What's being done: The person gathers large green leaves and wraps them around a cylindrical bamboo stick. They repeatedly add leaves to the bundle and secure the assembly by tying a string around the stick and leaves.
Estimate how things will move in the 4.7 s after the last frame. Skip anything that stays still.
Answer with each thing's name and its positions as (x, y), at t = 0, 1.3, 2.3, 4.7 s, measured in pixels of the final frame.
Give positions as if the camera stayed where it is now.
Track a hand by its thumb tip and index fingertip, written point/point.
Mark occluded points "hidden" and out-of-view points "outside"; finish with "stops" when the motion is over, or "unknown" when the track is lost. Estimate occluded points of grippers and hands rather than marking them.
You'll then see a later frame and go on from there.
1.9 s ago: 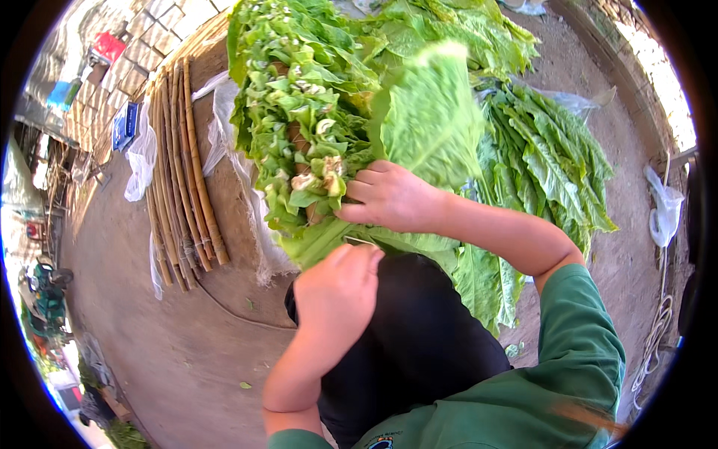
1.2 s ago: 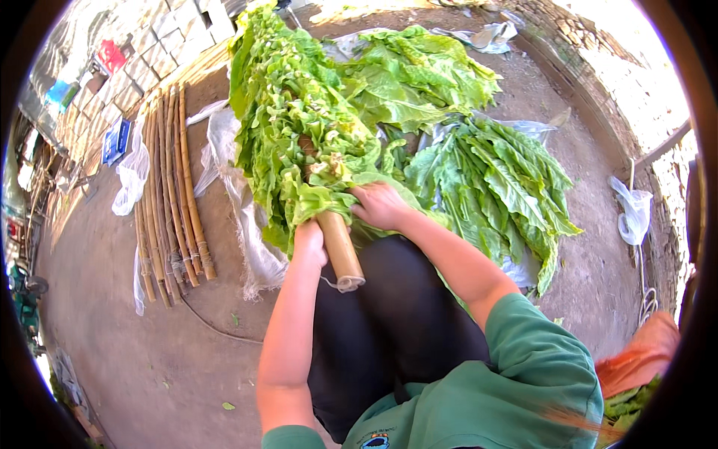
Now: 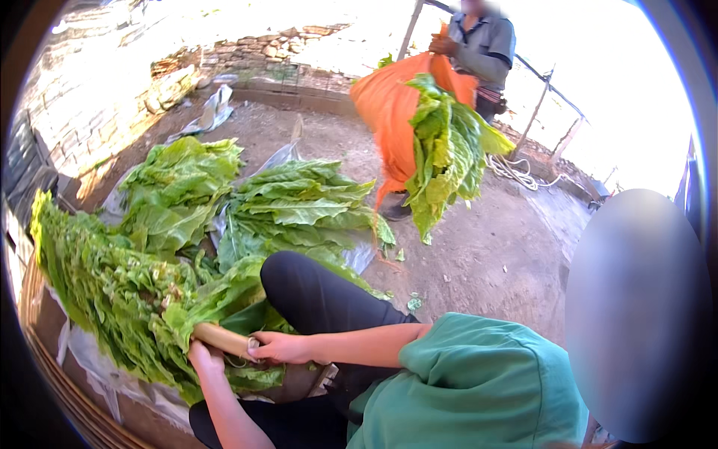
bamboo stick strung with green leaves: (129, 290) (141, 298) (147, 298) (175, 286)
thin white string: (248, 349) (264, 330) (265, 325) (295, 261)
left hand: (196, 324)/(199, 316) (202, 321)/(202, 310) (203, 322)/(205, 314) (257, 288)/(249, 287)
right hand: (248, 348)/(245, 343) (261, 313)/(262, 325) (246, 308)/(240, 303) (310, 184)/(319, 188)

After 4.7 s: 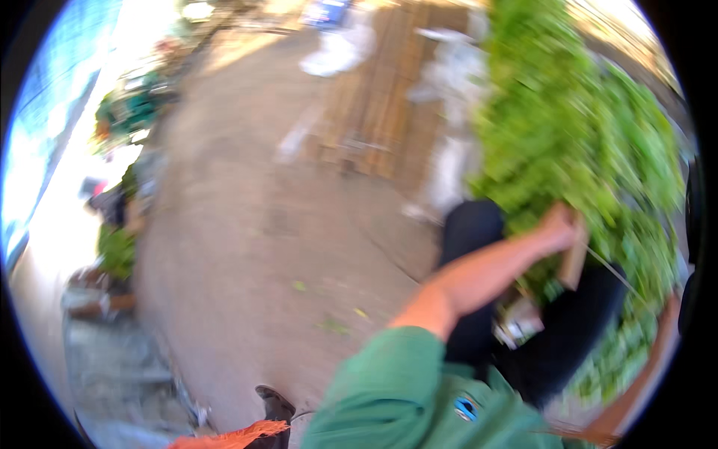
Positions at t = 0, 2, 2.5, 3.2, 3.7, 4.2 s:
bamboo stick strung with green leaves: (552, 129) (545, 116) (542, 105) (561, 125) stops
thin white string: (611, 269) (594, 197) (615, 219) (589, 279) (573, 274) (563, 273)
left hand: (571, 223)/(570, 213) (539, 202)/(534, 186) (532, 196)/(527, 176) (579, 275)/(580, 274) (566, 277)/(566, 270) (564, 275)/(561, 269)
right hand: (672, 268)/(667, 278) (624, 209)/(631, 205) (676, 216)/(673, 198) (605, 281)/(604, 265) (584, 281)/(582, 274) (572, 285)/(579, 274)

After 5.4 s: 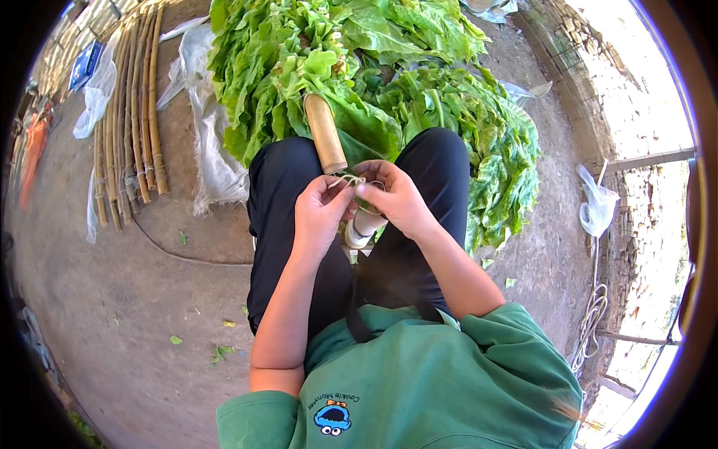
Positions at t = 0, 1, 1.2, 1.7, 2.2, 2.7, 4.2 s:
thin white string: (351, 181) (339, 168) (336, 166) (339, 180) (349, 180) (341, 190) (321, 173)
left hand: (350, 187)/(349, 185) (331, 175)/(323, 170) (327, 168)/(321, 165) (326, 173)/(321, 161) (329, 181)/(325, 174) (326, 180)/(329, 181) (312, 177)/(307, 170)
right hand: (362, 183)/(358, 171) (349, 172)/(351, 164) (348, 170)/(348, 160) (346, 188)/(337, 179) (362, 177)/(360, 173) (355, 195)/(349, 190) (335, 171)/(337, 172)

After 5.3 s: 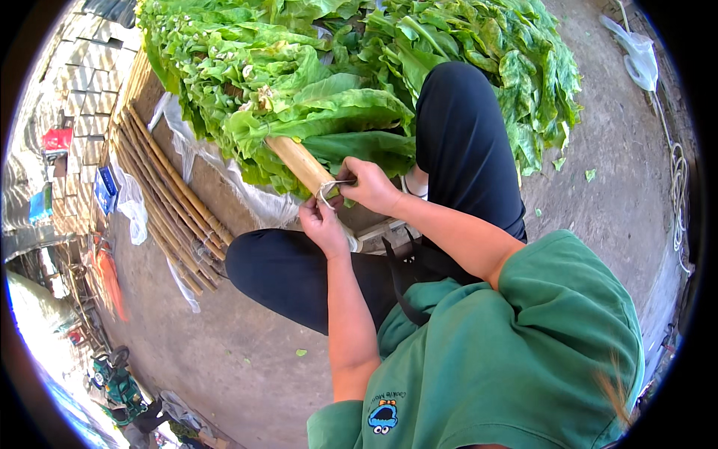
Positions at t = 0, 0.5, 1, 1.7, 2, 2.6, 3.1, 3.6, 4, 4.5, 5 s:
thin white string: (328, 191) (327, 192) (328, 190) (328, 192) (328, 190) (328, 191) (328, 194) (331, 192) (329, 193) (330, 193) (343, 197)
left hand: (321, 196)/(320, 195) (326, 198)/(319, 199) (326, 197)/(320, 198) (323, 195)/(320, 198) (323, 194)/(320, 195) (322, 195)/(318, 193) (324, 197)/(320, 195) (327, 193)/(321, 188) (325, 193)/(322, 190) (327, 197)/(327, 191) (328, 200)/(340, 190)
right hand: (343, 188)/(346, 177) (340, 189)/(347, 178) (339, 186)/(339, 172) (340, 189)/(339, 174) (339, 184)/(338, 170) (342, 189)/(338, 178) (343, 191)/(340, 179) (342, 186)/(338, 172) (343, 189)/(337, 176) (343, 184)/(332, 171) (345, 190)/(339, 176)

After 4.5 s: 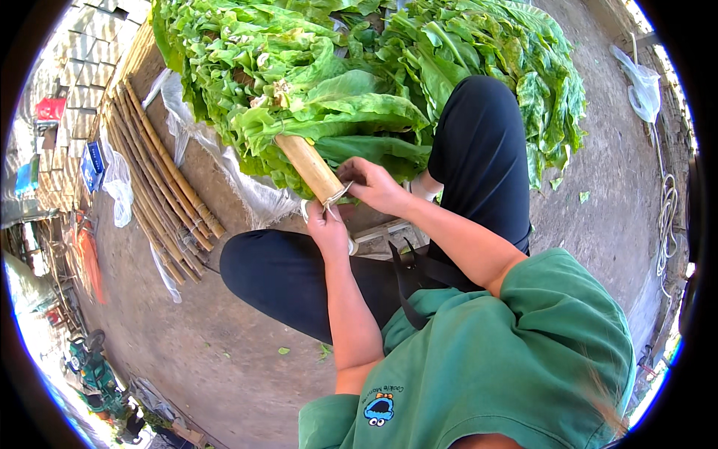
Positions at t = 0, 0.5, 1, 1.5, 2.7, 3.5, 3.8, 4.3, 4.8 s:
bamboo stick strung with green leaves: (248, 79) (248, 79) (216, 102) (233, 90) (238, 94) (239, 91) (238, 87) (236, 97) (230, 99)
thin white string: (335, 196) (349, 201) (357, 181) (341, 185) (336, 190) (336, 187) (340, 180) (340, 170) (345, 143)
left hand: (331, 200)/(331, 193) (333, 203)/(345, 193) (327, 185)/(335, 166) (317, 183)/(325, 180) (310, 187)/(326, 170) (309, 170)/(332, 162) (313, 157)/(313, 155) (284, 149)/(302, 141) (325, 168)/(307, 165)
right hand: (350, 188)/(339, 173) (353, 194)/(346, 178) (364, 170)/(355, 161) (349, 174)/(341, 180) (341, 179)/(345, 174) (341, 176)/(345, 193) (338, 166)/(342, 189) (330, 144)/(343, 146) (366, 119)/(372, 100)

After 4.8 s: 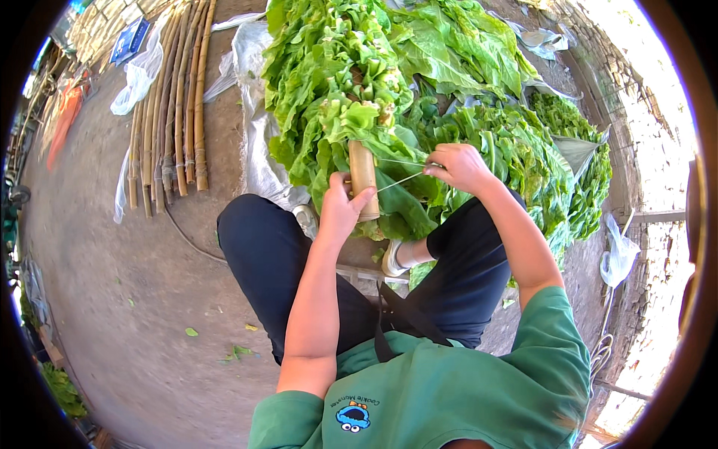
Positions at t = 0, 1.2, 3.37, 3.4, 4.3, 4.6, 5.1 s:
thin white string: (398, 180) (372, 169) stops
left hand: (373, 188)/(354, 178) (362, 178)/(367, 164) (361, 171)/(363, 166) (361, 171)/(363, 166) (360, 170)/(363, 167) (361, 168)/(365, 164) (358, 170)/(355, 165)
right hand: (428, 172)/(438, 162) (343, 193)/(340, 190) (376, 179)/(376, 171) (376, 175)/(375, 168) (388, 183)/(377, 182) (388, 162)/(375, 162) (367, 179)/(384, 163)

